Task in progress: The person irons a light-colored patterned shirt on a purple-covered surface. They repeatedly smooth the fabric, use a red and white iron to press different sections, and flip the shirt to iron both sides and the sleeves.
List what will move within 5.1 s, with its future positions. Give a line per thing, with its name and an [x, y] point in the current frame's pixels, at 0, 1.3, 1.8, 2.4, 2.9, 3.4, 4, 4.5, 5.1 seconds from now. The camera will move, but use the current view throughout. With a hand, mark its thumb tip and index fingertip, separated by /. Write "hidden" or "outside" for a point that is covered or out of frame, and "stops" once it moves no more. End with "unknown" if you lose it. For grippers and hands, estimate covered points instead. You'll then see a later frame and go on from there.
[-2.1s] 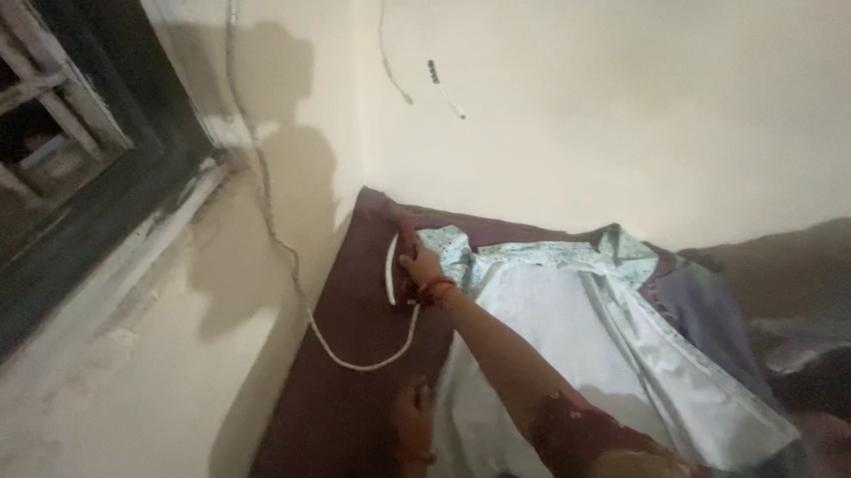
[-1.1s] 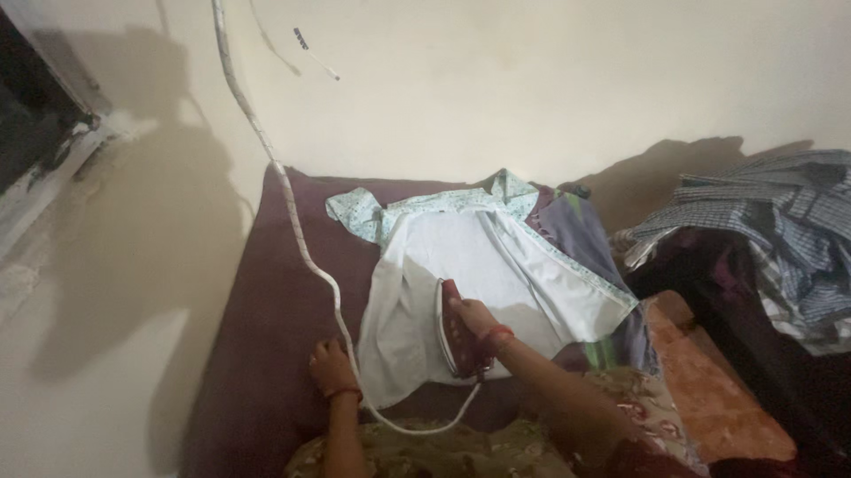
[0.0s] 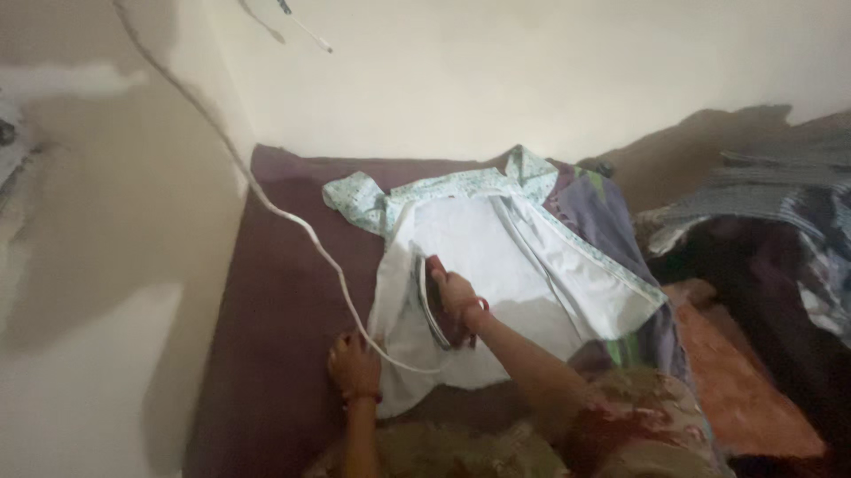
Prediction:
red and white iron: [441, 303] [454, 247] [485, 332] [477, 231] [478, 273] [524, 314] [486, 231] [508, 321] [476, 327]
left hand: [377, 340]/[357, 333] [383, 339]/[359, 332] [391, 338]/[370, 328] [393, 341]/[366, 326] [392, 338]/[365, 323] [396, 334]/[368, 323] [396, 339]/[368, 328] [396, 337]/[373, 322] [406, 335]/[384, 317]
right hand: [437, 273]/[443, 290] [452, 210]/[459, 227] [485, 302]/[488, 314] [483, 196]/[482, 215] [482, 239]/[484, 253] [527, 281]/[528, 296] [490, 197]/[493, 210] [515, 285]/[514, 300] [543, 316]/[544, 316]

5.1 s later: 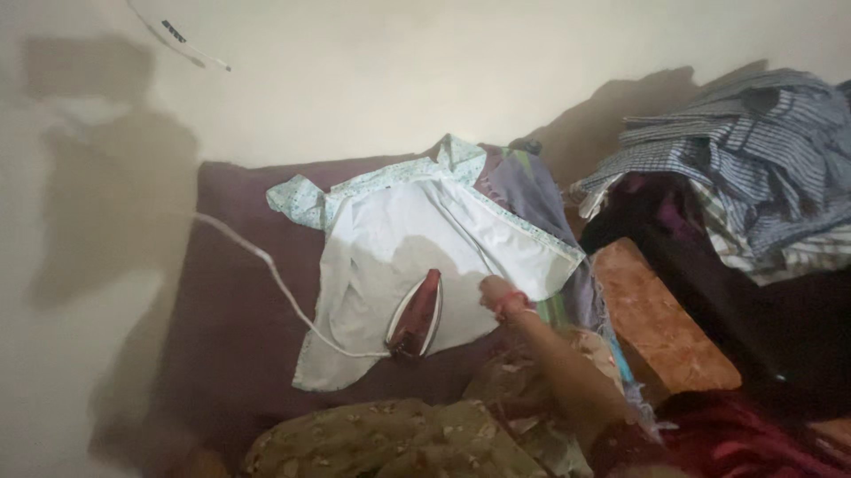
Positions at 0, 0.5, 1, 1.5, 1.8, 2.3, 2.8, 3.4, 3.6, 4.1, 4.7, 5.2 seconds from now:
red and white iron: [415, 317] [421, 314] [444, 307] [450, 326] [447, 331] [395, 314] [395, 263] [405, 265] [411, 260] [421, 283] [373, 203] [381, 258]
left hand: [333, 335]/[311, 320] [431, 287]/[424, 291] [474, 295]/[463, 292] [482, 316]/[472, 310] [474, 325]/[468, 319] [418, 300]/[411, 297] [399, 255]/[389, 249] [403, 248]/[399, 252] [409, 243]/[404, 244] [410, 275]/[405, 269] [364, 192]/[357, 190] [368, 260]/[360, 253]
right hand: [477, 299]/[479, 298] [480, 267]/[475, 271] [482, 260]/[476, 264] [486, 261]/[480, 263] [483, 264]/[477, 266] [467, 274]/[464, 271] [461, 281]/[459, 277] [457, 281]/[455, 275] [455, 282]/[454, 274] stops

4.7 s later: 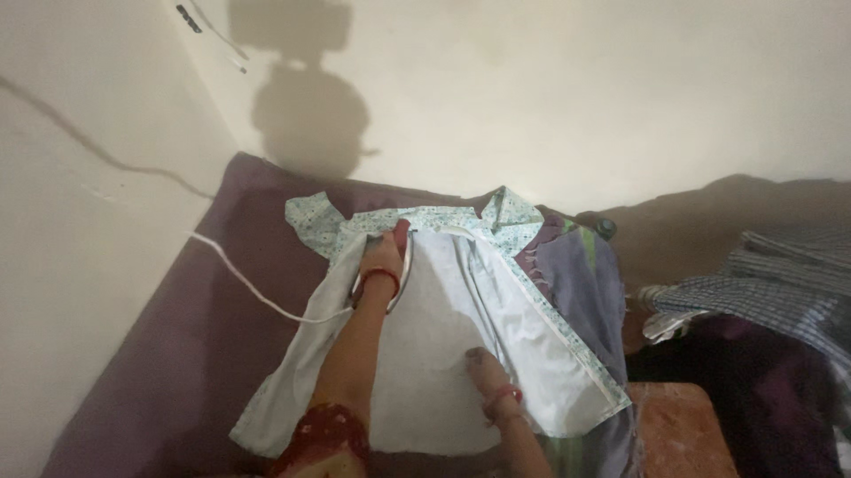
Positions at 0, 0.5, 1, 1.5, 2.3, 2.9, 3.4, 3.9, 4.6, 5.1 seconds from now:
red and white iron: [390, 266] [373, 340] [354, 265] [373, 387] [247, 281] [260, 288] stops
light patterned shirt: [428, 325] [428, 325] [428, 325] [428, 325] [428, 325] [428, 325] [467, 328] [538, 363] [538, 333] [601, 323]
left hand: [391, 245]/[386, 238] [367, 328]/[363, 314] [353, 243]/[348, 242] [372, 371]/[373, 362] [249, 266]/[239, 259] [385, 451]/[403, 431] [524, 434]/[516, 419] [444, 337]/[437, 329] [428, 235]/[412, 214] [511, 361]/[509, 364]
right hand: [469, 364]/[469, 356] [463, 366]/[463, 355] [464, 364]/[464, 354] [460, 363]/[461, 352] [472, 366]/[472, 358] [479, 362]/[504, 337] [620, 344]/[622, 341] [590, 301]/[590, 299] [512, 264]/[510, 240] [717, 225]/[722, 225]

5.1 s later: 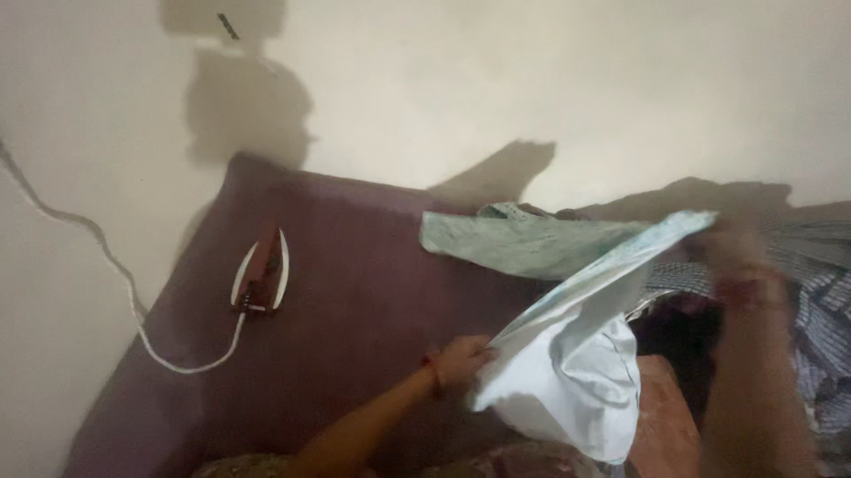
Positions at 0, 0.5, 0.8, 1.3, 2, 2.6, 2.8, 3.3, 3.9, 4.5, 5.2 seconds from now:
red and white iron: [262, 272] [262, 272] [262, 272] [262, 272] [262, 272] [262, 272] [262, 272] [262, 272] [247, 312] [298, 361] [327, 336]
light patterned shirt: [578, 319] [498, 309] [444, 340] [413, 328] [423, 327] [416, 330] [423, 338] [437, 327] stops
left hand: [496, 352]/[493, 355] [364, 345]/[371, 339] [286, 380]/[288, 377] [254, 388]/[253, 389] [259, 371]/[253, 363] [251, 382]/[240, 369] [252, 389]/[232, 378] [267, 371]/[267, 364] [251, 372]/[246, 368] [232, 375]/[232, 376] [229, 332]/[226, 340]
right hand: [680, 234]/[685, 234] [528, 150]/[528, 141] [413, 208]/[419, 203] [360, 219]/[353, 188] [556, 377]/[562, 331] [595, 406]/[608, 379] [602, 400]/[614, 380] [282, 279]/[295, 274] [270, 274]/[274, 274] [319, 318]/[319, 329] [337, 297]/[343, 308]

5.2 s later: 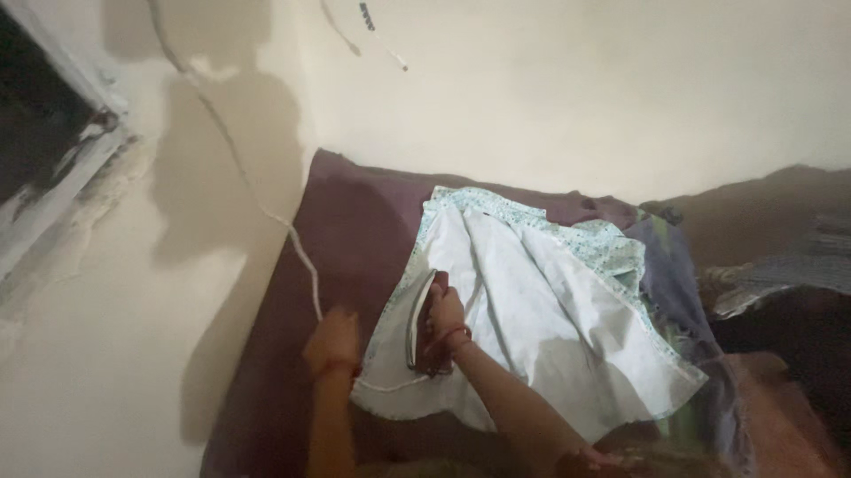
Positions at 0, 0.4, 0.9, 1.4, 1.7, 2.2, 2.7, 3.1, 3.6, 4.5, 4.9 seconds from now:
red and white iron: [429, 324] [435, 319] [423, 329] [426, 323] [424, 320] [413, 266] [418, 332] [454, 295] [453, 260] [417, 342] [411, 312]
left hand: [351, 318]/[344, 326] [423, 216]/[413, 214] [415, 216]/[410, 204] [311, 358]/[310, 355] [345, 353]/[341, 350] [354, 339]/[364, 334] [360, 352]/[358, 351] [368, 357]/[359, 355] [367, 357]/[359, 357] [355, 366]/[357, 374] [346, 363]/[352, 373]
right hand: [436, 287]/[437, 298] [437, 291]/[437, 298] [430, 293]/[428, 296] [428, 288]/[434, 289] [429, 289]/[437, 279] [422, 231]/[433, 227] [419, 303]/[432, 288] [464, 264]/[472, 258] [454, 231]/[465, 220] [421, 312]/[432, 293] [409, 282]/[418, 263]

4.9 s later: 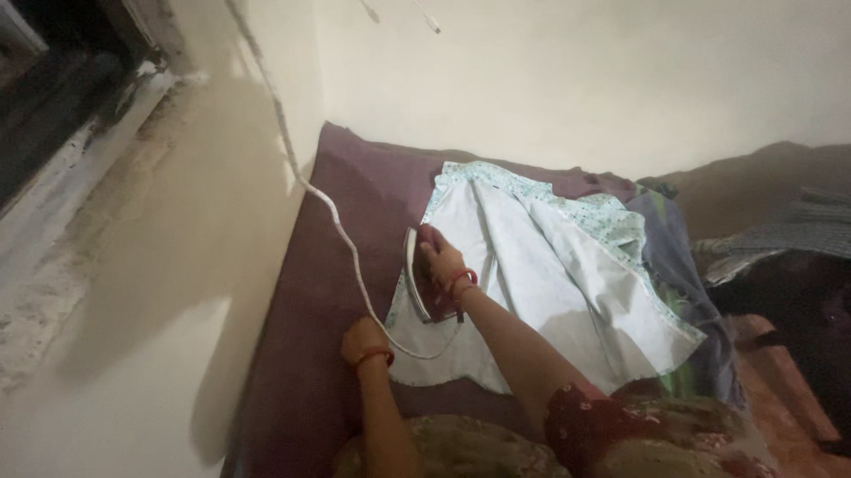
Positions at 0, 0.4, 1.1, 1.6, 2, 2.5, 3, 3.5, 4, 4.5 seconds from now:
red and white iron: [429, 275] [439, 340] [425, 349] [394, 356] [396, 328] [435, 290] [448, 316] [444, 302] [464, 275] [480, 221]
left hand: [366, 326]/[372, 336] [356, 304]/[367, 302] [353, 306]/[360, 300] [347, 308]/[353, 305] [336, 310]/[341, 303] [332, 307]/[337, 304] [424, 287]/[409, 272] [441, 290]/[426, 279] [465, 263]/[454, 263] [480, 199]/[472, 200]
right hand: [424, 248]/[431, 230] [430, 320]/[432, 296] [414, 332]/[415, 304] [386, 339]/[387, 311] [389, 295]/[392, 272] [434, 260]/[444, 244] [489, 323]/[483, 296] [524, 320]/[517, 301] [526, 319]/[517, 301] [524, 326]/[515, 303]

